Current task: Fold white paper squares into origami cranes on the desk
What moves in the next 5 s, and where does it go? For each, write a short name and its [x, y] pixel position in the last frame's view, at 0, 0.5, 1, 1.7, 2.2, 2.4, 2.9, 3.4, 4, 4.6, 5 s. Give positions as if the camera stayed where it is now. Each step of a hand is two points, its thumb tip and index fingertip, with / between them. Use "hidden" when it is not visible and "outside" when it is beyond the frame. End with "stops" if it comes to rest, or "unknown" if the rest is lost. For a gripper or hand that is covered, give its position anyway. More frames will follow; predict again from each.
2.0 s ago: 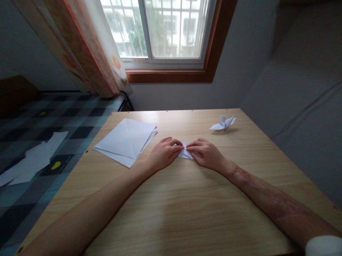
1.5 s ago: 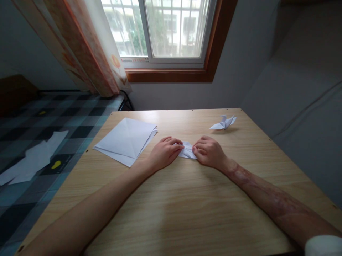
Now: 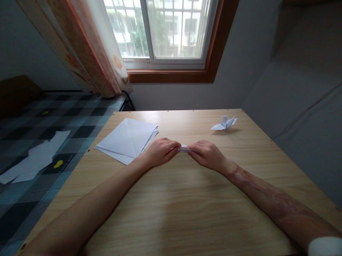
partly folded white origami paper: [184, 149] [186, 152] [186, 154] [188, 156] [188, 154] [188, 153] [186, 154] [186, 155] [185, 155] [185, 152] [185, 152]
left hand: [179, 150]/[181, 150] [182, 152]/[180, 153] [183, 149]/[181, 153] [185, 156]/[185, 156] [184, 157]/[185, 157] [183, 155]/[184, 155] [181, 151]/[182, 150] [182, 152]/[183, 152] [179, 160]/[184, 159] [182, 158]/[182, 158] [182, 153]/[182, 154]
right hand: [189, 153]/[185, 151] [190, 148]/[189, 148] [190, 150]/[190, 150] [190, 150]/[192, 151] [190, 150]/[190, 148] [189, 150]/[189, 147] [190, 149]/[190, 150] [193, 153]/[189, 153] [191, 158]/[186, 160] [190, 158]/[189, 161] [190, 154]/[189, 154]

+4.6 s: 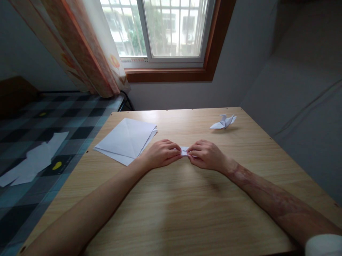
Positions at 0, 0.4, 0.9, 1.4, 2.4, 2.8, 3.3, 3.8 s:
left hand: [181, 158]/[182, 158] [181, 153]/[181, 154] [179, 153]/[185, 154] [180, 154]/[183, 154] [180, 151]/[184, 152] [181, 150]/[183, 150] [181, 152]/[182, 152] [181, 149]/[180, 146]
right hand: [189, 157]/[188, 160] [189, 153]/[188, 153] [189, 153]/[188, 156] [188, 157]/[188, 157] [189, 152]/[186, 153] [188, 151]/[188, 153] [188, 152]/[190, 154] [189, 151]/[188, 151]

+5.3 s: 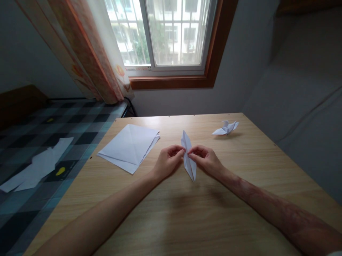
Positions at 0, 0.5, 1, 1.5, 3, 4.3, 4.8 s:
right hand: [188, 155]/[188, 154] [188, 155]/[189, 154] [189, 154]/[192, 148] [190, 153]/[191, 152] [190, 153]/[190, 152] [189, 154]/[192, 155] [189, 154]/[191, 155]

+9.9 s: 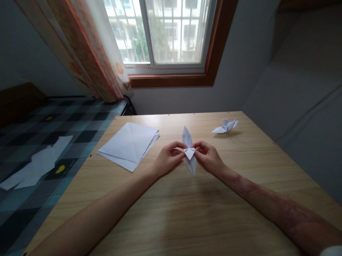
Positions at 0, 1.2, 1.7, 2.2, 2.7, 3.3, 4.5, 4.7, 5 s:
left hand: [190, 154]/[187, 151] [188, 152]/[189, 149] [189, 153]/[186, 147] [188, 154]/[187, 145] [187, 150]/[189, 152] [186, 147]/[185, 146] [189, 153]/[189, 155] stops
right hand: [190, 151]/[191, 150] [190, 153]/[191, 150] [191, 151]/[192, 143] [189, 153]/[188, 147] [191, 150]/[192, 154] [189, 151]/[189, 155] [188, 156]/[190, 159] [189, 155]/[189, 155] [192, 152]/[194, 153]

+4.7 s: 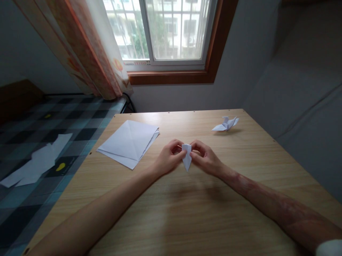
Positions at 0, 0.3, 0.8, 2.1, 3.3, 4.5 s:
partly folded white origami paper: [187, 154] [190, 153] [190, 150] [188, 150] [190, 142] [189, 141]
left hand: [189, 150]/[187, 151] [189, 149]/[189, 150] [189, 151]/[191, 151] [190, 152]/[188, 150] [186, 147]/[180, 148] [185, 145]/[179, 148]
right hand: [189, 153]/[189, 153] [192, 150]/[194, 150] [191, 150]/[194, 151] [191, 148]/[193, 143] [196, 144]/[199, 141] [197, 143]/[196, 143]

